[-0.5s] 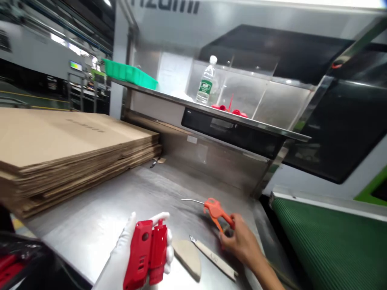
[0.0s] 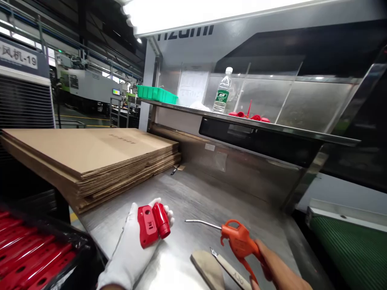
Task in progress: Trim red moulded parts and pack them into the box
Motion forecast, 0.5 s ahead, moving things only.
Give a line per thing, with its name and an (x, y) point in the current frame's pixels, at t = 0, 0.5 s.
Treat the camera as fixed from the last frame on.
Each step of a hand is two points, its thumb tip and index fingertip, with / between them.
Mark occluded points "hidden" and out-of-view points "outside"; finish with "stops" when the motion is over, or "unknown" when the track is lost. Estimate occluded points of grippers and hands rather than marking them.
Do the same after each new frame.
orange air blow gun: (236, 231) (233, 241)
left hand: (145, 204)/(158, 199) (163, 201)/(168, 202)

